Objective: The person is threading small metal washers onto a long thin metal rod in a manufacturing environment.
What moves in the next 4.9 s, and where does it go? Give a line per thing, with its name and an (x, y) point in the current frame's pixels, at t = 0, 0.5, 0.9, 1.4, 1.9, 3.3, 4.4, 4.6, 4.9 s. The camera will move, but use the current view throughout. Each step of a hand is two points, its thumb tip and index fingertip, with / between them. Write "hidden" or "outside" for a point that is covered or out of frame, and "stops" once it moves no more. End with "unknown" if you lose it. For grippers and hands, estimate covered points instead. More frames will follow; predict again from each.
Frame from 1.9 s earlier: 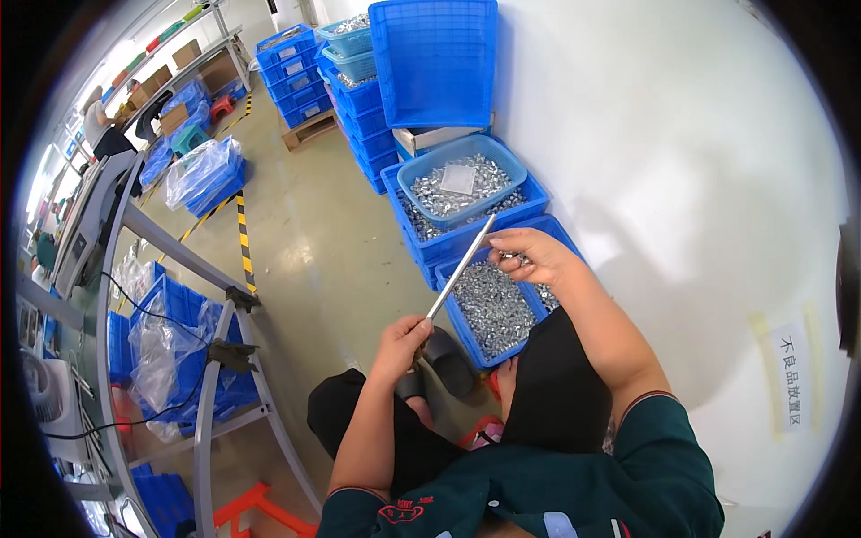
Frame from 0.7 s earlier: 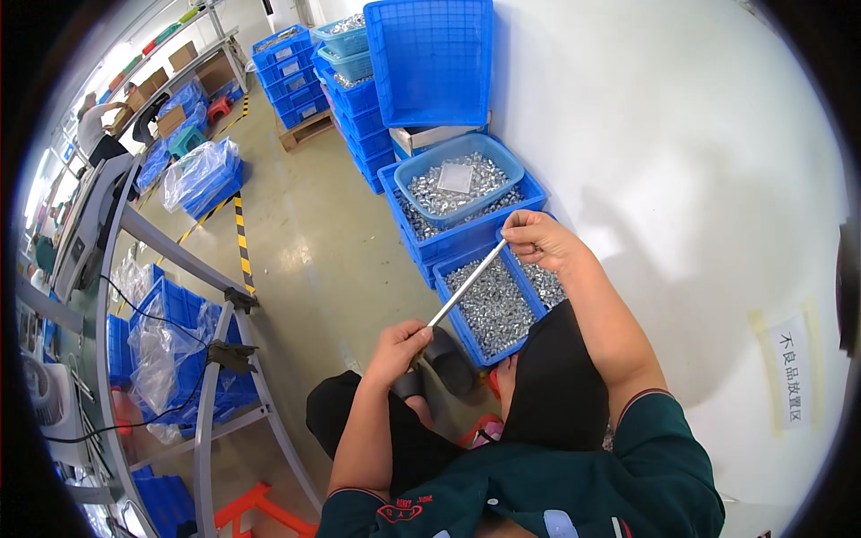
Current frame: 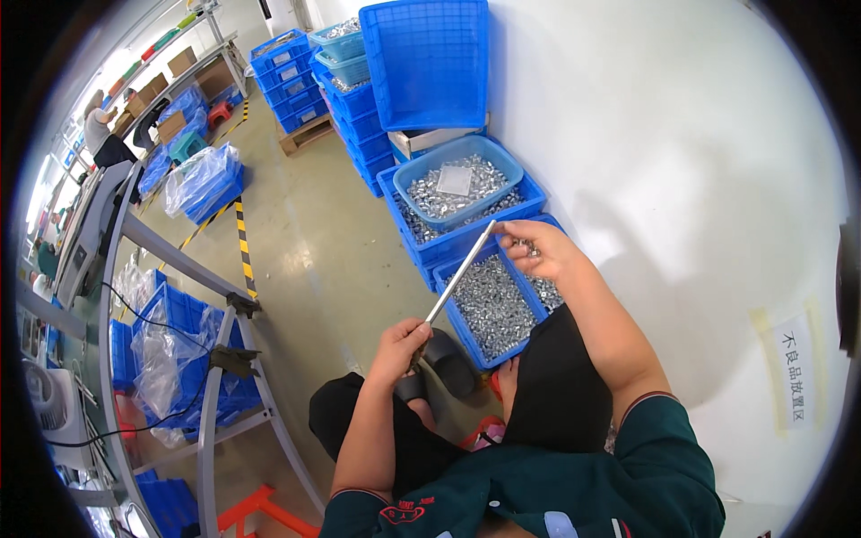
long thin metal rod with wrapped handle: (451, 288) (447, 287) (451, 289) (457, 293) (451, 287) (459, 292) (514, 280) (525, 288) (528, 296)
stack of small metal washers: (456, 278) (451, 280) (456, 280) (462, 286) (456, 279) (466, 282) (523, 256) (533, 264) (539, 262)
left hand: (428, 324)/(431, 335) (424, 324)/(430, 335) (428, 326)/(432, 337) (431, 329)/(434, 340) (427, 325)/(431, 336) (438, 327)/(442, 338) (508, 298)/(514, 306) (521, 302)/(526, 310) (522, 311)/(527, 320)
right hand: (510, 224)/(501, 229) (505, 233)/(497, 240) (508, 220)/(503, 224) (504, 226)/(505, 224) (503, 237)/(496, 237) (505, 225)/(497, 214) (518, 299)/(515, 296) (533, 298)/(532, 297) (540, 290)/(538, 288)

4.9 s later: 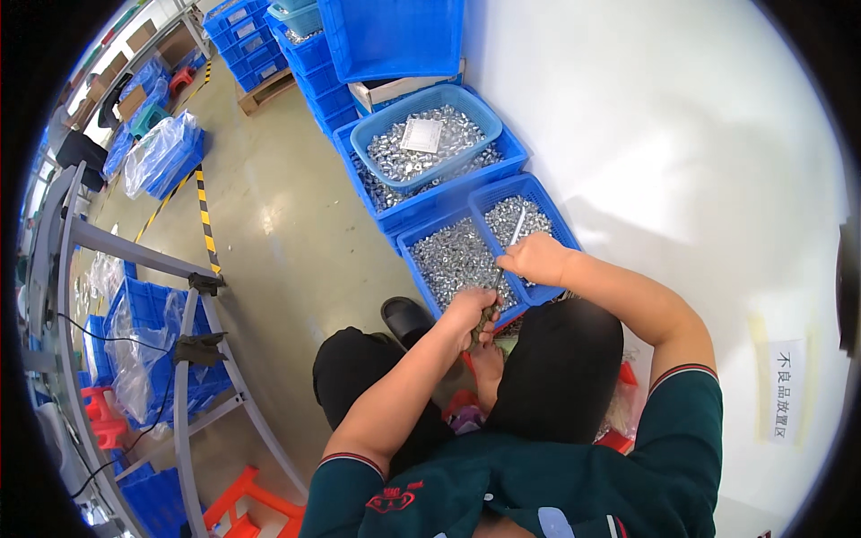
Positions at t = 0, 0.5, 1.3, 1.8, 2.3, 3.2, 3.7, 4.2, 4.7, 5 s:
long thin metal rod with wrapped handle: (500, 276) (470, 291) (412, 271) (414, 269) (427, 278) (410, 264) (425, 274) (421, 280) (421, 272) (418, 268)
handful of small metal washers: hidden (540, 233) (498, 209) (492, 208) (493, 204) (486, 217) (497, 205) (492, 212) (488, 211) (470, 235)
left hand: (493, 293)/(499, 303) (460, 316)/(466, 327) (405, 303)/(414, 312) (395, 315)/(404, 324) (399, 326)/(408, 333) (391, 310)/(399, 316) (397, 319)/(403, 325) (394, 324)/(401, 328) (395, 318)/(405, 326) (396, 314)/(405, 323)
right hand: (516, 267)/(513, 264) (524, 224)/(523, 227) (490, 190)/(482, 197) (477, 189)/(471, 191) (482, 171)/(481, 190) (471, 207)/(460, 201) (486, 170)/(479, 191) (473, 179)/(469, 204) (469, 179)/(456, 192) (441, 217)/(432, 228)

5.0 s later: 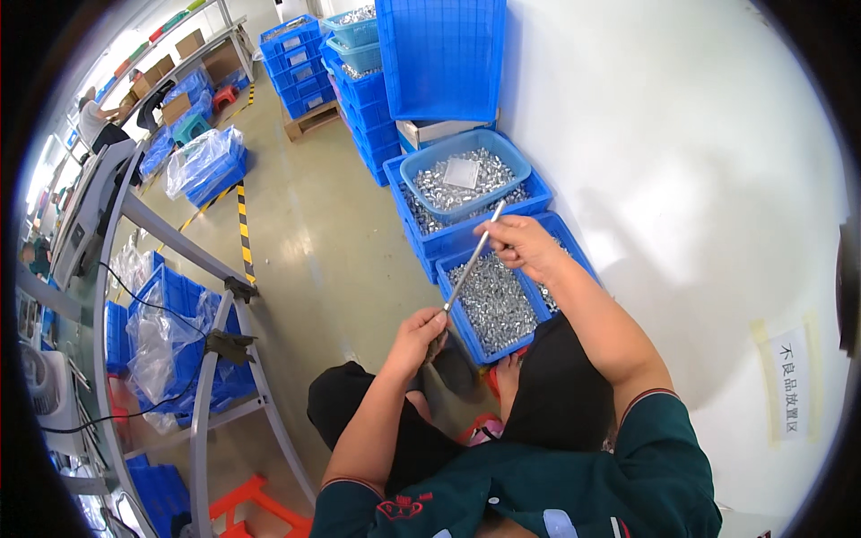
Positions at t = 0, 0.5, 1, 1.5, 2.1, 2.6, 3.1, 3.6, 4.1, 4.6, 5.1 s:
handful of small metal washers: (511, 246) (519, 242) (533, 220) (528, 223) (505, 262) (514, 241) (527, 227) (508, 249) (517, 230) (522, 225) (514, 237)
right hand: (489, 230)/(480, 240) (504, 224)/(497, 232) (529, 190)/(525, 207) (507, 206)/(514, 211) (490, 246)/(488, 257) (502, 226)/(496, 224) (516, 205)/(514, 200) (489, 234)/(482, 226) (510, 212)/(500, 212) (515, 195)/(511, 213) (492, 222)/(493, 234)

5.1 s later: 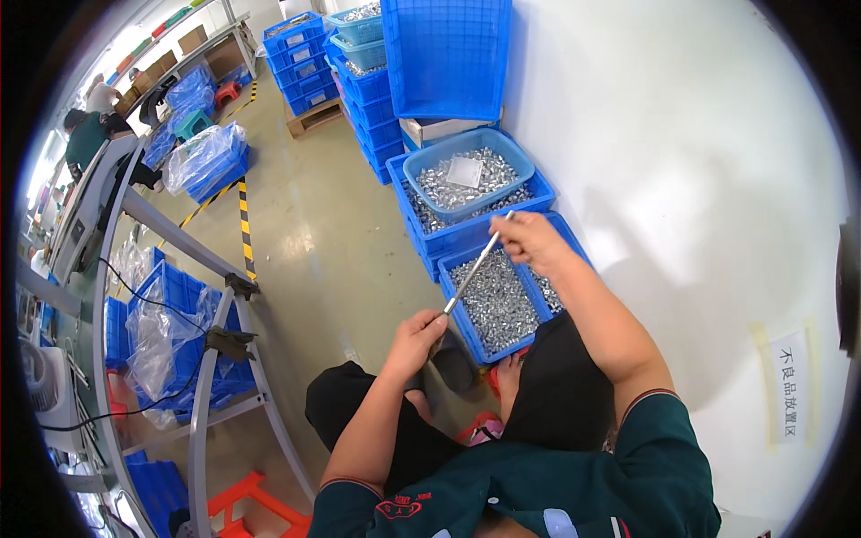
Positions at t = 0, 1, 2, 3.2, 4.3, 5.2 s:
long thin metal rod with wrapped handle: (467, 281) (472, 280) (459, 275) (468, 271) (462, 278) (444, 286)
handful of small metal washers: (515, 238) (529, 219) (516, 213) hidden hidden hidden
right hand: (493, 223)/(495, 235) (524, 197)/(518, 209) (516, 209)/(505, 208) (495, 235)/(481, 245) (621, 409)/(611, 421) (494, 318)/(495, 300)

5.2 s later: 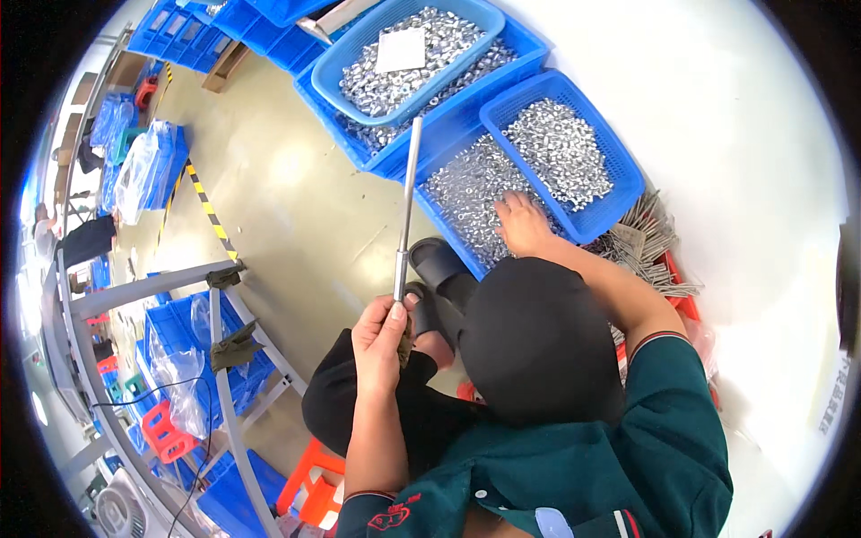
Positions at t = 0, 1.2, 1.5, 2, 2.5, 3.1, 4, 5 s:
long thin metal rod with wrapped handle: (404, 247) (423, 242) (423, 245) (426, 245) (426, 255) (434, 262) (417, 245) (427, 262)
handful of small metal washers: (514, 204) (496, 197) (497, 192) (496, 194) (501, 189) (508, 186) (525, 165) (533, 164)
left hand: (398, 303)/(408, 305) (410, 306)/(420, 307) (412, 307)/(420, 308) (412, 305)/(422, 308) (412, 316)/(422, 314) (419, 320)/(430, 322) (405, 312)/(417, 311) (404, 322)/(416, 317)
right hand: (503, 228)/(500, 204) (494, 174)/(483, 180) (498, 169)/(485, 176) (493, 173)/(482, 179) (500, 170)/(489, 172) (506, 165)/(491, 169) (495, 146)/(486, 148) (489, 133)/(478, 135)

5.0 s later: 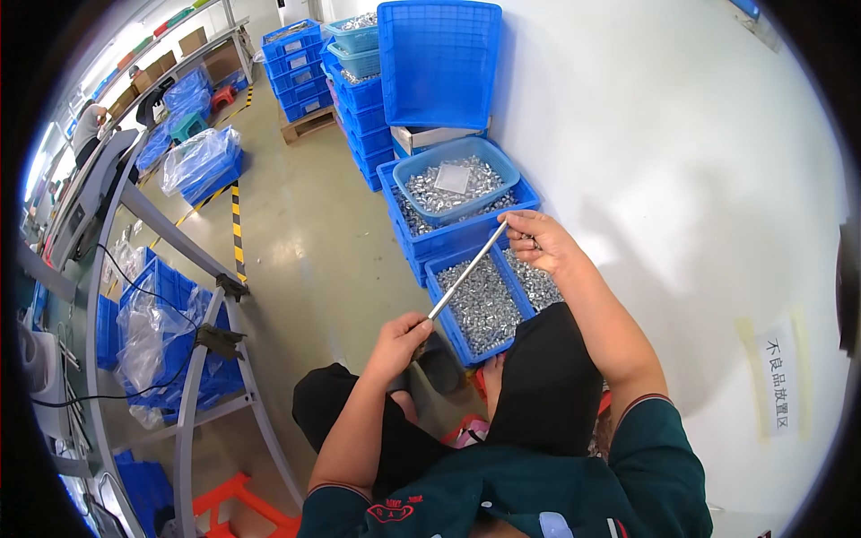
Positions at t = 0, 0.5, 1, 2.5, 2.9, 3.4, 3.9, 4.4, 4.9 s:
long thin metal rod with wrapped handle: (456, 285) (458, 274) (462, 268) (460, 290) (460, 284) (468, 279) (465, 281) (471, 279) (441, 269)
handful of small metal washers: (526, 239) (514, 257) (533, 243) (537, 241) (531, 238) (532, 231) (523, 232) stops
left hand: (429, 321)/(432, 328) (434, 314)/(437, 320) (438, 306)/(442, 315) (430, 321)/(430, 326) (433, 316)/(436, 323) (443, 314)/(449, 326) (445, 314)/(451, 325) (448, 313)/(454, 326) (422, 310)/(428, 322)
right hand: (512, 216)/(504, 219) (491, 243)/(488, 246) (523, 223)/(512, 230) (518, 228)/(524, 228) (517, 222)/(515, 225) (524, 209)/(511, 213) (510, 210)/(504, 213) (521, 202)/(511, 204) (511, 215)/(508, 211)

